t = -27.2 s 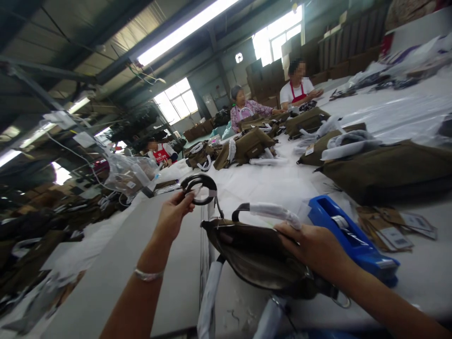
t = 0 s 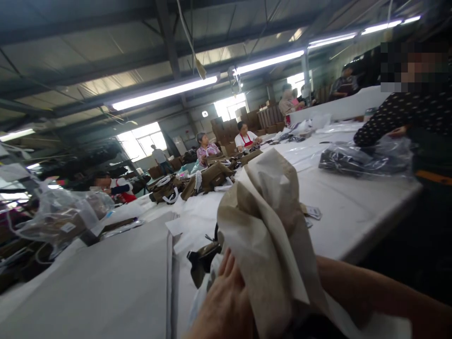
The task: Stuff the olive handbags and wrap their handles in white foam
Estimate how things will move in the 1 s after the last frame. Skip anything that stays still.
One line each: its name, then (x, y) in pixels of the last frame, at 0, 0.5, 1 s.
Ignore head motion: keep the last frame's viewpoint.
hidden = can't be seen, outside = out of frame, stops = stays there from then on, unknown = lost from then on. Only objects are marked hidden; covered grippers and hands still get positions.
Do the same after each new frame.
olive handbag with foam-wrapped handles: (205, 264) (249, 302) hidden
grey sheet of stuffing paper: hidden (230, 207) (247, 264)

